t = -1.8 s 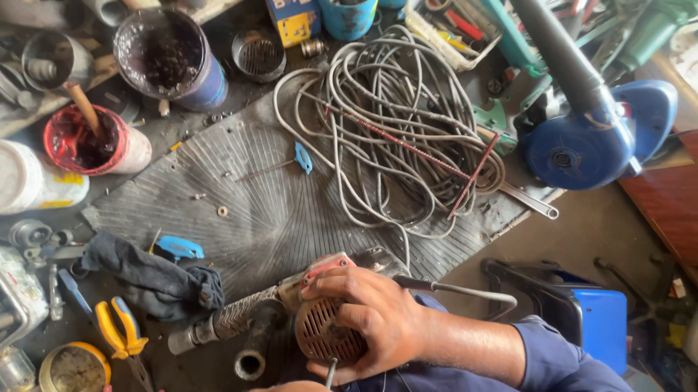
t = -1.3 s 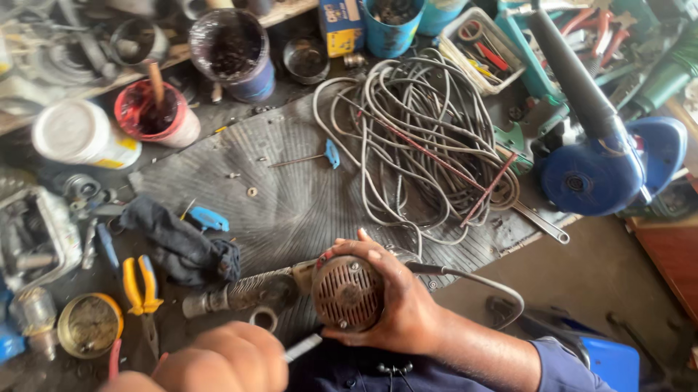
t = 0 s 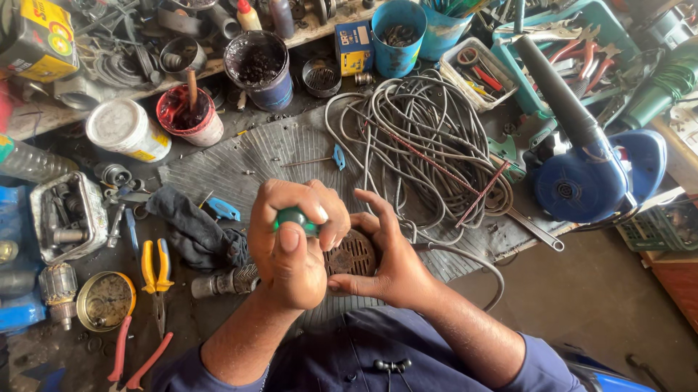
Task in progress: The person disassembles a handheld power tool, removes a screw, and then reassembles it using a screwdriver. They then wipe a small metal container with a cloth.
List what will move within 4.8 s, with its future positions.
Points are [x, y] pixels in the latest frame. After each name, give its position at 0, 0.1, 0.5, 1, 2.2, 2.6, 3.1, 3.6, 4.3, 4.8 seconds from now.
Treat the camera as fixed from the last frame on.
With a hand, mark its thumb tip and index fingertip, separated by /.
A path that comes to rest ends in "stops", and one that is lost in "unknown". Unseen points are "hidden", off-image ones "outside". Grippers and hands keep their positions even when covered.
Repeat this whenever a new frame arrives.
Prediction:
red and grey rotary hammer drill: [345, 259] [347, 258] [361, 253] [258, 241] [215, 260] [321, 255] [297, 279] [265, 322] [306, 323] [273, 305]
green-handled screwdriver: [296, 223] [298, 225] [323, 226] hidden hidden [252, 196] [204, 191] stops
left hand: [290, 233]/[315, 214] [293, 234]/[318, 215] [343, 207]/[356, 199] [382, 204]/[384, 224] [347, 203]/[366, 227] [229, 214]/[249, 188] [197, 274]/[200, 259] [233, 381]/[231, 355] outside [244, 374]/[247, 369]
right hand: [335, 289]/[359, 191] [335, 289]/[353, 193] [334, 272]/[333, 219] [340, 263]/[338, 192] [350, 240]/[354, 239] [352, 228]/[342, 202] [340, 239]/[332, 213] [332, 338]/[327, 322] [346, 306]/[385, 286] [330, 295]/[355, 254]

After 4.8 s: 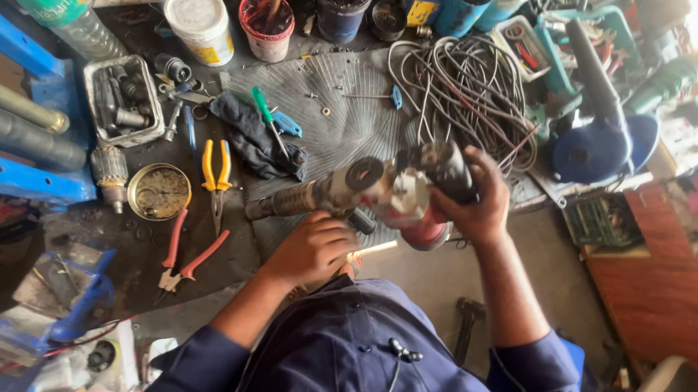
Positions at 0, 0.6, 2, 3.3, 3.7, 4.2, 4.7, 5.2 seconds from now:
red and grey rotary hammer drill: [384, 194] [398, 195] [415, 158] [419, 160] [399, 161] [399, 155] stops
small metal screw: [338, 88] [324, 109] [434, 188] hidden hidden hidden hidden hidden
small metal screw: [312, 96] [312, 96] [312, 96] [312, 96] [312, 96] [319, 96] [326, 96] [334, 96]
left hand: [347, 252]/[353, 246] [337, 101]/[337, 90] [441, 162]/[434, 146] [431, 125]/[425, 104] [328, 81]/[325, 68] [336, 100]/[333, 92] [338, 100]/[332, 98] [351, 85]/[345, 78]
right hand: [432, 192]/[470, 154] [438, 208]/[438, 177] [436, 197]/[436, 152] [429, 184]/[430, 140] [429, 184]/[431, 141] [430, 177]/[430, 136] stops

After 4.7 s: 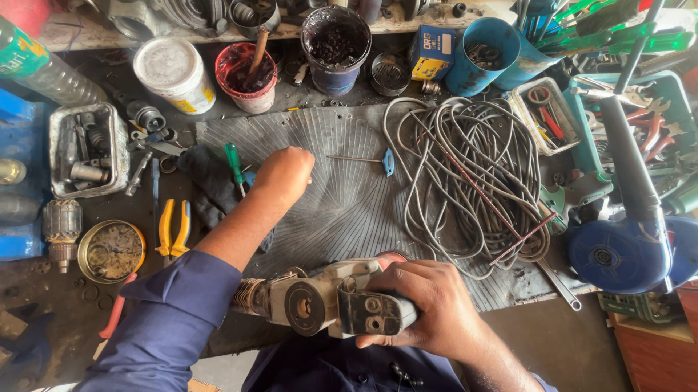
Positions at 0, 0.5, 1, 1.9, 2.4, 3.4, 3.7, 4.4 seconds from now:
red and grey rotary hammer drill: [338, 298] [338, 300] [348, 282] [359, 275] [367, 279] [355, 306] [348, 343] [324, 348]
small metal screw: [303, 163] [311, 166] [361, 322] [377, 311] [380, 315] hidden hidden hidden
small metal washer: [306, 173] [306, 173] [306, 173] [306, 173] [306, 173] [308, 175] [332, 212] [357, 270]
left hand: [309, 176]/[301, 174] [317, 170]/[311, 162] [360, 344]/[358, 329] [375, 322]/[370, 305] [380, 314]/[365, 298] [321, 175]/[314, 166] [336, 216]/[336, 210] [339, 288]/[344, 272]
right hand: [363, 350]/[374, 287] [361, 350]/[372, 285] [369, 335]/[370, 270] [365, 324]/[378, 271] [361, 328]/[378, 276] [367, 331]/[362, 297] [326, 355]/[344, 325] [361, 305]/[368, 300]

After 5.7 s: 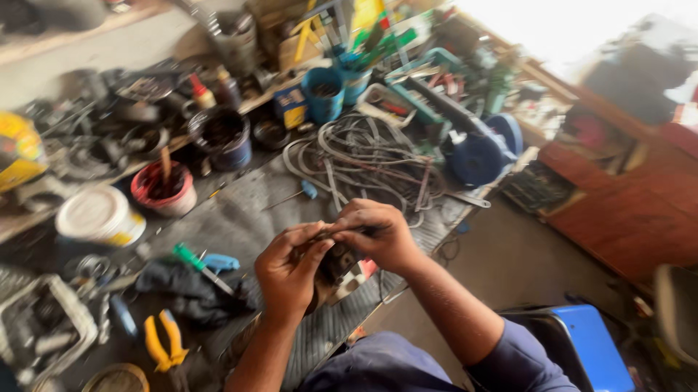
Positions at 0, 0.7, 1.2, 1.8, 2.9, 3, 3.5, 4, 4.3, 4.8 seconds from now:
red and grey rotary hammer drill: [333, 278] [335, 262] [352, 246] [342, 252] [334, 244] [334, 243] [333, 239] [335, 238] [334, 241] [339, 248]
left hand: [326, 243]/[319, 227] [361, 270]/[351, 259] [364, 261]/[349, 253] [359, 259]/[342, 251] [341, 236]/[327, 236] [341, 237]/[324, 233] [333, 231]/[326, 223] [335, 229]/[324, 225] [338, 233]/[327, 225] [356, 250]/[346, 237]
right hand: [337, 238]/[334, 228] [361, 219]/[348, 225] [360, 224]/[349, 227] [351, 218]/[341, 226] [338, 242]/[335, 213] [335, 241]/[334, 212] [332, 234]/[331, 210] [334, 238]/[333, 211] [337, 243]/[334, 214] [348, 255]/[348, 223]

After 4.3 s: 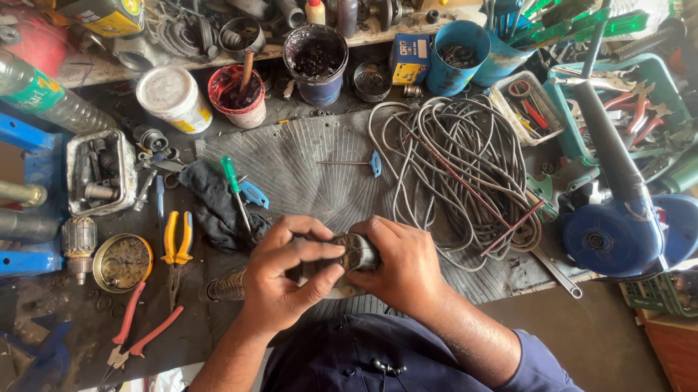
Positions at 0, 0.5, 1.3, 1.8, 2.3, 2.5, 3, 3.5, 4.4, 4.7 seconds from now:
red and grey rotary hammer drill: [340, 266] [340, 278] [325, 310] [326, 308] [318, 292] [322, 281] stops
blue T-handle hex key: [366, 163] [366, 163] [366, 163] [375, 174] [302, 187] [253, 278] [245, 271] [262, 278] [255, 270] [245, 260]
left hand: [340, 270]/[333, 253] [349, 305]/[344, 285] [321, 210]/[321, 199] [372, 166]/[383, 159] [301, 196]/[297, 158] [257, 285]/[218, 256] [253, 274]/[216, 238] [247, 274]/[237, 275] [266, 275]/[236, 245] [225, 261]/[245, 176]
right hand: [343, 270]/[355, 237] [345, 294]/[364, 260] [358, 332]/[366, 304] [356, 333]/[361, 301] [337, 343]/[344, 282] [337, 325]/[344, 270] [337, 316]/[347, 264] [336, 315]/[346, 262] stops

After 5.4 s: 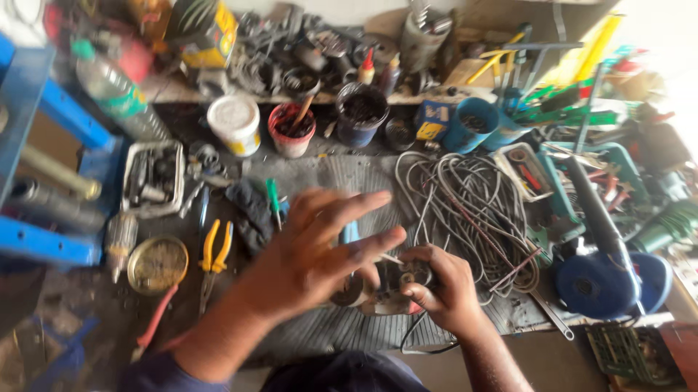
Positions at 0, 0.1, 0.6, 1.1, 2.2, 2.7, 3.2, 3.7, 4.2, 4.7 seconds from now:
red and grey rotary hammer drill: [382, 285] [383, 282] [387, 292] [363, 293] [370, 278] [376, 254] [385, 260] [389, 269] [383, 274] [381, 274]
blue T-handle hex key: [352, 237] [347, 242] [358, 240] [347, 247] [351, 220] [380, 171] [373, 171] [379, 196] [371, 203] [356, 221]
left hand: [373, 268]/[397, 230] [379, 297]/[383, 228] [323, 207]/[357, 194] [371, 259]/[374, 235] [306, 178]/[315, 221] [389, 137]/[354, 123] [389, 136]/[366, 129] [371, 174]/[365, 187] [368, 203]/[381, 185] [354, 221]/[356, 192]
right hand: [393, 294]/[407, 257] [382, 300]/[407, 255] [382, 300]/[409, 258] [396, 286]/[412, 266] [397, 267]/[414, 252] [388, 216]/[407, 197] [397, 234]/[416, 221] [407, 266]/[422, 234] [393, 278]/[421, 242] [394, 272]/[417, 234]

